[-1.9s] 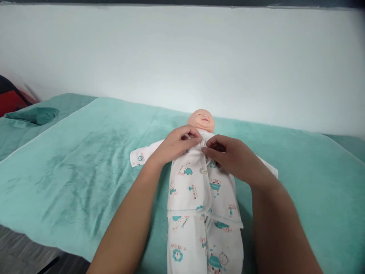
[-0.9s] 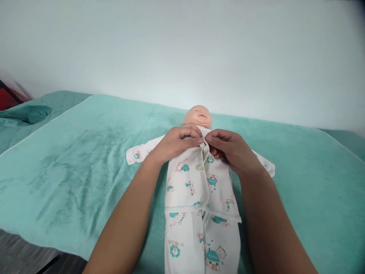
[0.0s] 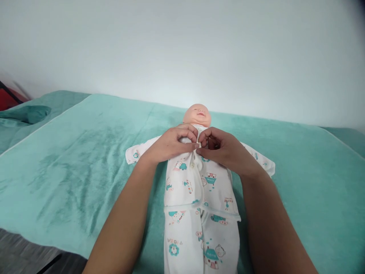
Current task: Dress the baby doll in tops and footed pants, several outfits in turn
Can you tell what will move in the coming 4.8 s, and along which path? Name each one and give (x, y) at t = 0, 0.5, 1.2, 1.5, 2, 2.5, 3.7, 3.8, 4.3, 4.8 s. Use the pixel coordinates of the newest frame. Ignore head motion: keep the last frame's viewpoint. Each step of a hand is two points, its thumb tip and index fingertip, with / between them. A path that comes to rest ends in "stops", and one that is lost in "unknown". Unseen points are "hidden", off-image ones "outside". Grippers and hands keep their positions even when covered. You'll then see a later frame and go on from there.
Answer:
left hand: (200, 147)/(197, 149) (197, 148)/(194, 150) (198, 148)/(193, 150) (195, 147)/(193, 149) (195, 144)/(193, 148) (192, 147)/(194, 146) (193, 143)/(193, 144) (193, 144)/(194, 144) (194, 145)/(195, 146) (196, 143)/(196, 140)
right hand: (198, 151)/(201, 146) (196, 149)/(200, 145) (196, 147)/(198, 144) (197, 150)/(199, 143) (196, 148)/(203, 154) (196, 149)/(201, 146) (197, 148)/(202, 148) (198, 148)/(202, 147) (197, 150)/(202, 143) (201, 140)/(203, 138)

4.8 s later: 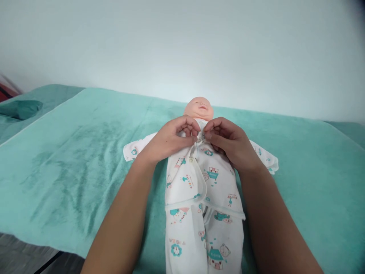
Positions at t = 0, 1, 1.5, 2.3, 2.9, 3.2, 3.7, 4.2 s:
white printed baby shirt: (201, 163) (201, 161) (202, 160) (201, 161) (200, 162) (202, 162) (202, 164) (210, 164)
left hand: (198, 139)/(199, 135) (192, 131)/(204, 129) (196, 130)/(200, 134) (196, 168)/(196, 165) (196, 170)/(192, 168) (201, 172)/(195, 167) (203, 172)/(195, 164) (213, 173)/(204, 168)
right hand: (204, 135)/(206, 133) (205, 183)/(223, 184) (217, 195)/(233, 200) (198, 168)/(212, 180) (205, 165)/(212, 177) (206, 165)/(217, 178) (208, 158)/(217, 176) (214, 165)/(232, 179)

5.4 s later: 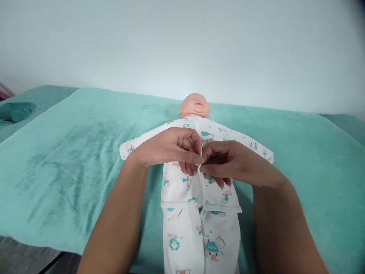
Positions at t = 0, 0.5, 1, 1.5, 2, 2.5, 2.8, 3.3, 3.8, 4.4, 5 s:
white printed baby shirt: (200, 161) (199, 161) (199, 160) (198, 160) (197, 162) (198, 164) (198, 163) (198, 163) (198, 160) (199, 154) (212, 171)
left hand: (207, 164)/(199, 156) (197, 168)/(196, 154) (192, 166)/(192, 155) (191, 166)/(190, 155) (191, 164)/(189, 152) (199, 163)/(205, 158) (178, 159)/(178, 161) (164, 214)/(168, 213) (131, 171)/(125, 153) (121, 151)/(122, 140) (184, 225)/(186, 202)
right hand: (200, 171)/(203, 170) (197, 171)/(209, 168) (198, 170)/(209, 168) (194, 168)/(206, 170) (196, 162)/(209, 170) (200, 156)/(205, 168) (208, 170)/(212, 177) (240, 216)/(236, 211) (265, 170)/(271, 157) (273, 152)/(271, 140) (219, 221)/(217, 204)

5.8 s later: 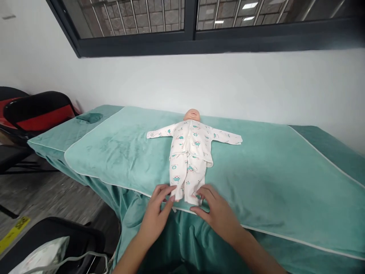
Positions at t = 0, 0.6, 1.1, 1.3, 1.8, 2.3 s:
left hand: (173, 197)/(177, 188) (174, 201)/(183, 196) (169, 204)/(175, 197) (177, 202)/(177, 187) (173, 200)/(179, 189) (167, 155)/(166, 152)
right hand: (194, 204)/(196, 196) (201, 217)/(199, 219) (204, 215)/(202, 214) (197, 212)/(196, 200) (197, 212)/(190, 210) (212, 144)/(213, 147)

